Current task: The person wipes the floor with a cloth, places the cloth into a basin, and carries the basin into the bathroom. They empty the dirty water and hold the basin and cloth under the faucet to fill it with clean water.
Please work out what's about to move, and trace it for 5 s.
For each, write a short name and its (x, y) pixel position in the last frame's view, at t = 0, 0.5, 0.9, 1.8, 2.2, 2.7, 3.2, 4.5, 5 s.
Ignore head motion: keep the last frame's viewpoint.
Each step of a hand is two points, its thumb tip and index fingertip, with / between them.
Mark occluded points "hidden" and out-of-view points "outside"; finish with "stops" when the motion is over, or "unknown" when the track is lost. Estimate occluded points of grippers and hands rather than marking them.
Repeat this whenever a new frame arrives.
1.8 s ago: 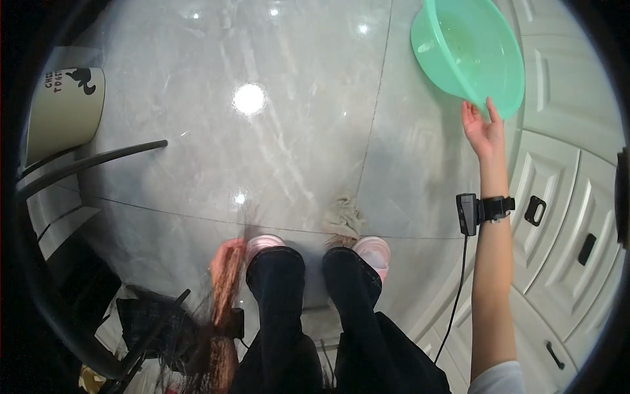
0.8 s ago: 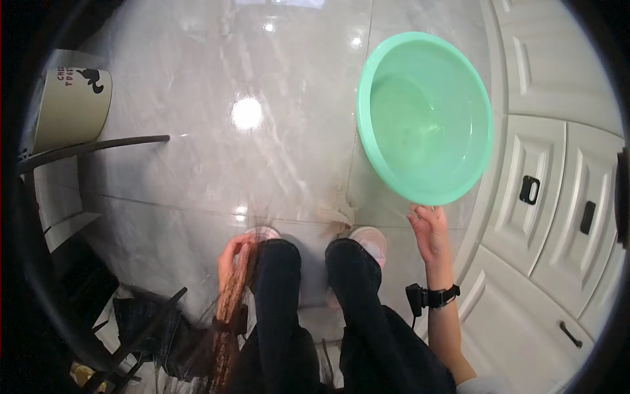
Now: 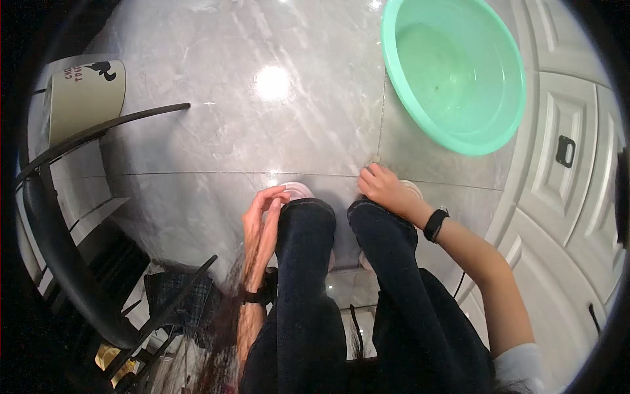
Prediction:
green plastic basin: (453, 71) (453, 71) (453, 71) (453, 71) (453, 71) (461, 83) (493, 120) hidden hidden
gray-beige cloth: (375, 166) (493, 108) (508, 94) (514, 82) (524, 95) (493, 109) (521, 155) hidden hidden
left hand: (278, 199)/(283, 190) (254, 196)/(260, 185) (253, 200)/(258, 189) (275, 155)/(282, 143) (374, 101)/(368, 89) (438, 109)/(429, 95) (429, 220)/(426, 196) unknown
right hand: (369, 189)/(371, 185) (489, 113)/(489, 89) (543, 81)/(525, 61) (557, 88)/(545, 68) (564, 111)/(556, 100) (524, 116)/(518, 114) (561, 171)/(557, 167) unknown

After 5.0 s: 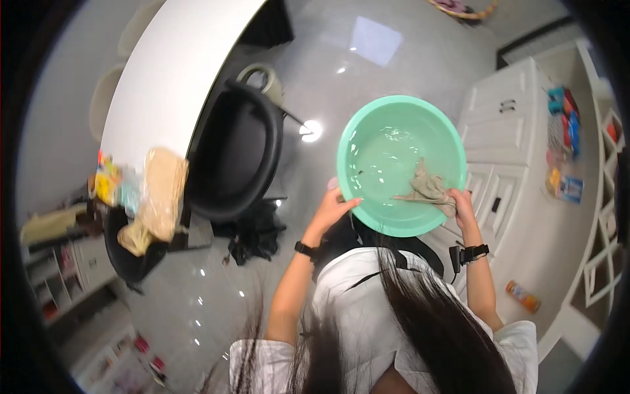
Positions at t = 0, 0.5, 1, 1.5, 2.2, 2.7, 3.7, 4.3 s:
green plastic basin: (402, 165) (432, 185) (458, 227) (465, 262) (450, 292) (403, 338) (219, 361) (153, 347)
gray-beige cloth: (431, 189) (455, 218) (478, 257) (478, 285) (456, 309) (416, 350) (235, 373) (154, 349)
left hand: (360, 200)/(360, 191) (385, 205)/(388, 198) (422, 250)/(423, 247) (437, 289)/(437, 286) (421, 316)/(421, 310) (368, 366)/(368, 361) (212, 379)/(210, 374) (165, 371)/(164, 368)
right hand: (450, 192)/(446, 189) (470, 223)/(466, 219) (495, 255)/(488, 249) (493, 283)/(487, 278) (465, 317)/(466, 309) (427, 354)/(426, 348) (243, 380)/(242, 373) (152, 347)/(153, 345)

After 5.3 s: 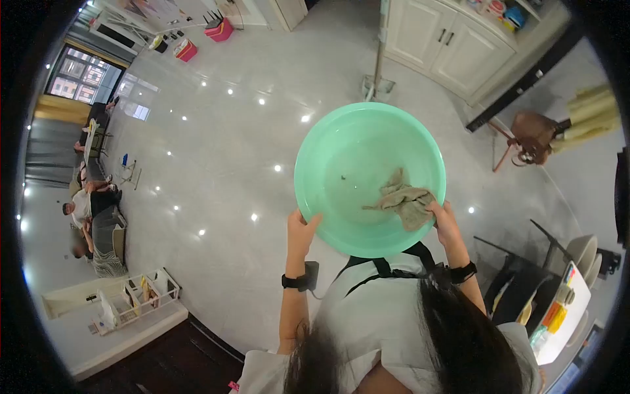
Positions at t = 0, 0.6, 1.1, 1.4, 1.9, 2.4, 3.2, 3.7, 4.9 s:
green plastic basin: (370, 180) (288, 7) outside outside outside outside outside outside outside
gray-beige cloth: (406, 200) (314, 10) outside outside outside outside outside outside outside
left hand: (320, 214)/(319, 208) (254, 31)/(257, 29) outside outside outside outside outside outside outside
right hand: (428, 203)/(424, 199) (330, 3)/(328, 9) outside outside outside outside outside outside outside

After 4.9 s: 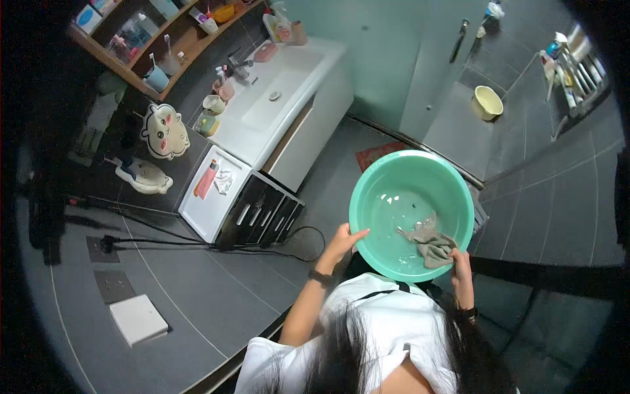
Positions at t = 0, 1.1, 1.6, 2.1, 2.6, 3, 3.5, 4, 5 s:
green plastic basin: (411, 216) (353, 57) (323, 56) (313, 50) stops
gray-beige cloth: (432, 245) (381, 66) (351, 61) (338, 49) (338, 53) (332, 45) (318, 19) (333, 56) (325, 49)
left hand: (368, 230)/(369, 228) (338, 84)/(337, 82) (315, 82)/(312, 80) (310, 74)/(310, 75) stops
right hand: (451, 253)/(449, 244) (391, 44)/(388, 52) (354, 35)/(359, 47) (340, 32)/(331, 26) (340, 38)/(335, 37) (331, 29)/(328, 30) (317, 2)/(310, 1) (327, 48)/(323, 49) (316, 41)/(316, 48)

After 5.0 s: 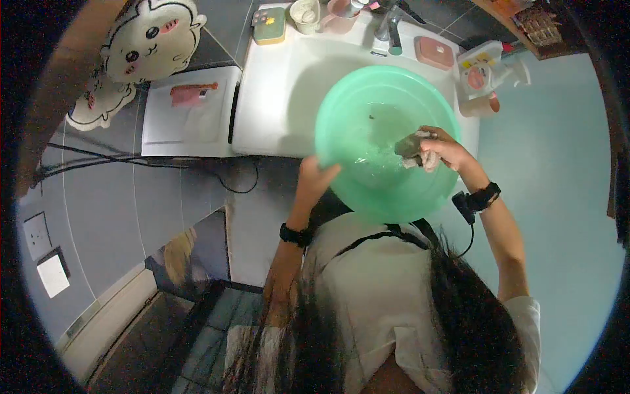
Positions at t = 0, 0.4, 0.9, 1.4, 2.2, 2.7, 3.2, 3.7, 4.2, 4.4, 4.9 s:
green plastic basin: (388, 144) (370, 144) (324, 155) (305, 151) (410, 267) (397, 335) (395, 351) (394, 358) stops
gray-beige cloth: (416, 150) (409, 147) (417, 103) (387, 114) stops
left hand: (338, 167)/(338, 159) (314, 181)/(317, 174) (280, 223)/(274, 212) (251, 223)/(247, 220) (367, 268)/(371, 264) (391, 320)/(392, 318) (408, 339)/(406, 337) (409, 344)/(407, 342) stops
right hand: (419, 143)/(413, 137) (408, 143)/(414, 134) (432, 96)/(434, 90) (405, 103)/(406, 104) (414, 297)/(407, 296) (384, 363)/(382, 351) (363, 365)/(366, 360) stops

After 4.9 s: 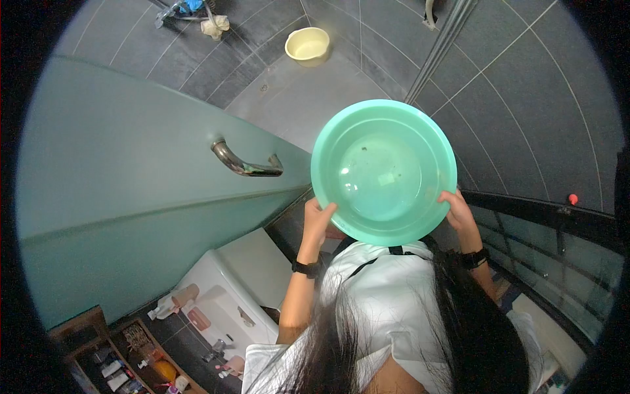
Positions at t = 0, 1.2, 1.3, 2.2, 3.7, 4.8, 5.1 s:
green plastic basin: (384, 172) (394, 183) (395, 183) (394, 184) (334, 245) (327, 259) (341, 250)
gray-beige cloth: (246, 317) (246, 317) (246, 317) (246, 317) (246, 317) (242, 314) (236, 325)
left hand: (335, 203)/(340, 199) (343, 204)/(347, 202) (343, 204)/(347, 201) (343, 207)/(348, 204) (243, 330)/(244, 330) (236, 312)/(240, 311) (234, 328)/(231, 325)
right hand: (440, 196)/(435, 182) (447, 208)/(442, 191) (447, 207)/(442, 191) (446, 208)/(441, 191) (383, 263)/(382, 247) (367, 296)/(369, 282) (382, 279)/(385, 266)

